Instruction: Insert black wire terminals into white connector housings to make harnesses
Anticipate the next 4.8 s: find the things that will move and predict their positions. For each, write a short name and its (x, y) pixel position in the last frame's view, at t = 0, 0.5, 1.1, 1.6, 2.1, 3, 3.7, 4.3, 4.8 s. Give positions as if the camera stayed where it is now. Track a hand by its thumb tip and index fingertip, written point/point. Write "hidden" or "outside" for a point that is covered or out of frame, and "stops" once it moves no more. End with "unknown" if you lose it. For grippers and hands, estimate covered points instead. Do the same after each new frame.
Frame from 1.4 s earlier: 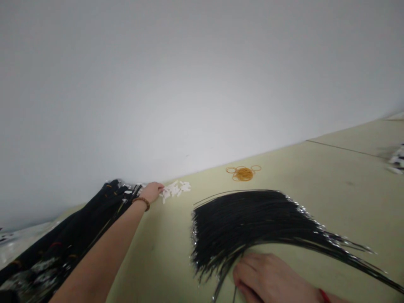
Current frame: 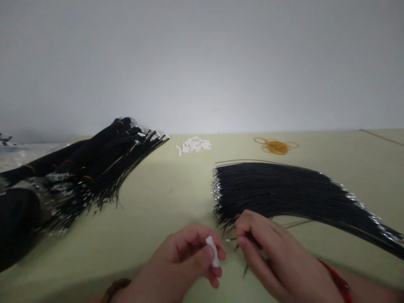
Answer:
white connector housing: (213, 252) (216, 262) (216, 263) (217, 263) (214, 258) (214, 258) (218, 273) (219, 276) (218, 273)
black wire with metal terminal: (243, 236) (227, 252) (242, 246) (243, 245) (241, 241) hidden hidden hidden hidden
black wire with metal terminal: hidden hidden hidden hidden hidden (227, 249) (225, 260) (227, 264) (227, 261)
left hand: (224, 248)/(224, 252) (227, 258)/(219, 265) (230, 256)/(214, 262) (233, 256)/(216, 262) (231, 253)/(214, 259) (224, 254)/(214, 260) (231, 270)/(215, 272) (235, 271)/(216, 278) (231, 269)/(215, 274)
right hand: (243, 236)/(239, 240) (239, 254)/(241, 267) (236, 214)/(234, 215) (236, 213)/(234, 215) (247, 215)/(242, 218) (243, 246)/(240, 257) (238, 252)/(236, 264) (243, 261)/(242, 275) (240, 259)/(240, 272)

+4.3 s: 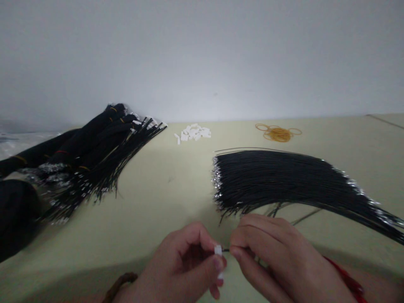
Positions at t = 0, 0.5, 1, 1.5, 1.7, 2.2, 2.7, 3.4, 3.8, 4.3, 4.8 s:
white connector housing: (219, 261) (217, 258) (219, 269) (216, 251) (214, 244) (211, 239) (209, 236) (216, 249) (218, 252) (214, 245) (212, 239)
black wire with metal terminal: hidden hidden hidden hidden hidden (231, 230) (229, 237) (225, 243) (224, 245) hidden hidden
left hand: (235, 256)/(216, 262) (231, 254)/(215, 258) (230, 268)/(218, 270) (232, 245)/(215, 252) (229, 240)/(214, 247) (227, 235)/(210, 240) (222, 233)/(208, 237) (224, 249)/(213, 254) (227, 256)/(215, 259) (231, 240)/(211, 245) (223, 235)/(210, 241)
right hand: (243, 247)/(242, 259) (240, 245)/(239, 256) (238, 252)/(240, 265) (239, 195)/(236, 197) (250, 207)/(243, 209) (250, 229)/(247, 238) (248, 237)/(247, 249) (243, 247)/(232, 253) (235, 244)/(241, 260) (237, 195)/(234, 195) (244, 193)/(238, 192)

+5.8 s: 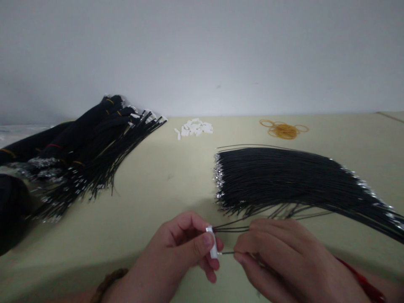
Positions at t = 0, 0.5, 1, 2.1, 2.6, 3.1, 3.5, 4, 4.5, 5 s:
white connector housing: (212, 242) (216, 247) (215, 247) (211, 242) (212, 244) (214, 249) (215, 250) (211, 241) (209, 239) (207, 236)
black wire with metal terminal: (229, 253) (226, 258) (243, 245) hidden hidden hidden hidden hidden hidden hidden
black wire with metal terminal: hidden hidden hidden (228, 250) (229, 256) (226, 262) (240, 257) hidden hidden hidden
left hand: (219, 235)/(211, 241) (230, 241)/(214, 248) (233, 243)/(214, 249) (220, 234)/(213, 239) (221, 238)/(214, 244) (227, 243)/(215, 248) (230, 244)/(216, 250) (224, 234)/(211, 241) (218, 232)/(210, 239) (216, 230)/(209, 238)
right hand: (248, 252)/(244, 262) (242, 250)/(240, 260) (244, 192)/(240, 192) (247, 250)/(239, 259) (260, 270)/(243, 267) (250, 270)/(235, 263) (248, 215)/(240, 212) (256, 202)/(248, 202) (251, 246)/(246, 259) (255, 251)/(250, 262)

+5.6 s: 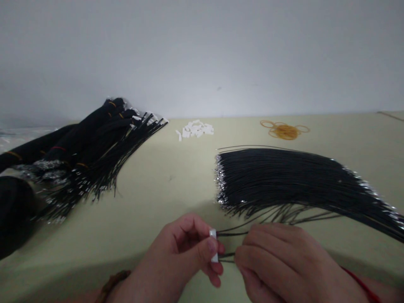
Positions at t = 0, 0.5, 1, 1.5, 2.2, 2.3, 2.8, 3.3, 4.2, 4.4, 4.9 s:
white connector housing: (214, 246) (211, 242) (209, 239) (212, 247) (214, 248) (214, 247) (214, 249) (216, 252) (215, 247) stops
black wire with metal terminal: hidden hidden (230, 239) (228, 242) (230, 251) (230, 251) (230, 252) (229, 251) hidden hidden hidden
black wire with metal terminal: hidden hidden hidden hidden hidden hidden hidden hidden (236, 219) (234, 245) (233, 243)
left hand: (229, 241)/(215, 245) (225, 258)/(229, 264) (216, 248)/(209, 224) (223, 261)/(207, 219) (224, 264)/(208, 225) (224, 264)/(208, 225) (225, 265)/(210, 229) (229, 268)/(211, 230) (224, 259)/(211, 231) (227, 262)/(212, 237) (227, 260)/(210, 249)
right hand: (252, 258)/(245, 269) (248, 192)/(243, 194) (254, 244)/(242, 243) (246, 243)/(239, 244) (250, 251)/(243, 258) (251, 250)/(243, 259) (251, 250)/(245, 260) (248, 252)/(244, 258) (250, 217)/(240, 214) (252, 241)/(241, 243) (249, 247)/(245, 250)

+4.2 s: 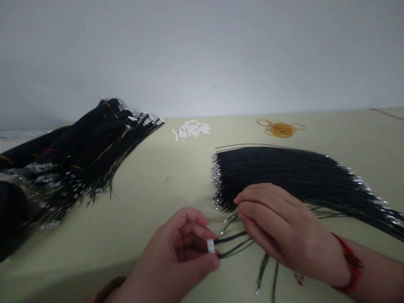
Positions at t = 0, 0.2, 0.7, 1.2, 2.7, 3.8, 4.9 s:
white connector housing: (211, 247) (213, 247) (212, 247) (215, 255) (209, 239) (213, 248) (208, 242)
black wire with metal terminal: (232, 218) (229, 244) (228, 243) (226, 249) hidden hidden hidden
black wire with metal terminal: hidden hidden hidden hidden (233, 237) (225, 247) hidden
left hand: (220, 259)/(207, 231) (223, 262)/(208, 237) (223, 260)/(206, 249) (224, 269)/(210, 255) (223, 253)/(206, 242) (224, 265)/(210, 252) (217, 241)/(204, 237)
right hand: (245, 216)/(236, 213) (247, 241)/(237, 242) (244, 247)/(240, 250) (242, 248)/(236, 257) (251, 231)/(239, 228) (241, 260)/(239, 257) (245, 252)/(241, 255)

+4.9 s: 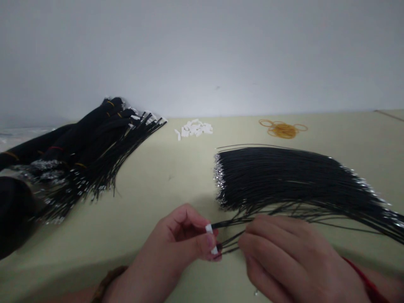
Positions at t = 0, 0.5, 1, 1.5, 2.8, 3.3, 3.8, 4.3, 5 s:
white connector housing: (211, 239) (211, 239) (211, 239) (212, 241) (212, 245) (214, 247) (214, 248) (210, 239) (213, 240)
black wire with metal terminal: (232, 243) (236, 248) (236, 251) (227, 249) hidden hidden hidden hidden hidden
black wire with metal terminal: hidden hidden hidden hidden hidden hidden hidden (253, 269) (228, 249)
left hand: (221, 239)/(207, 235) (222, 237)/(210, 235) (221, 234)/(209, 233) (222, 240)/(206, 236) (226, 241)/(210, 239) (227, 246)/(211, 242) (231, 247)/(211, 242) (224, 237)/(207, 235) (226, 240)/(207, 234)
right hand: (249, 250)/(244, 253) (251, 245)/(259, 262) (252, 251)/(260, 268) (249, 247)/(242, 261) unknown

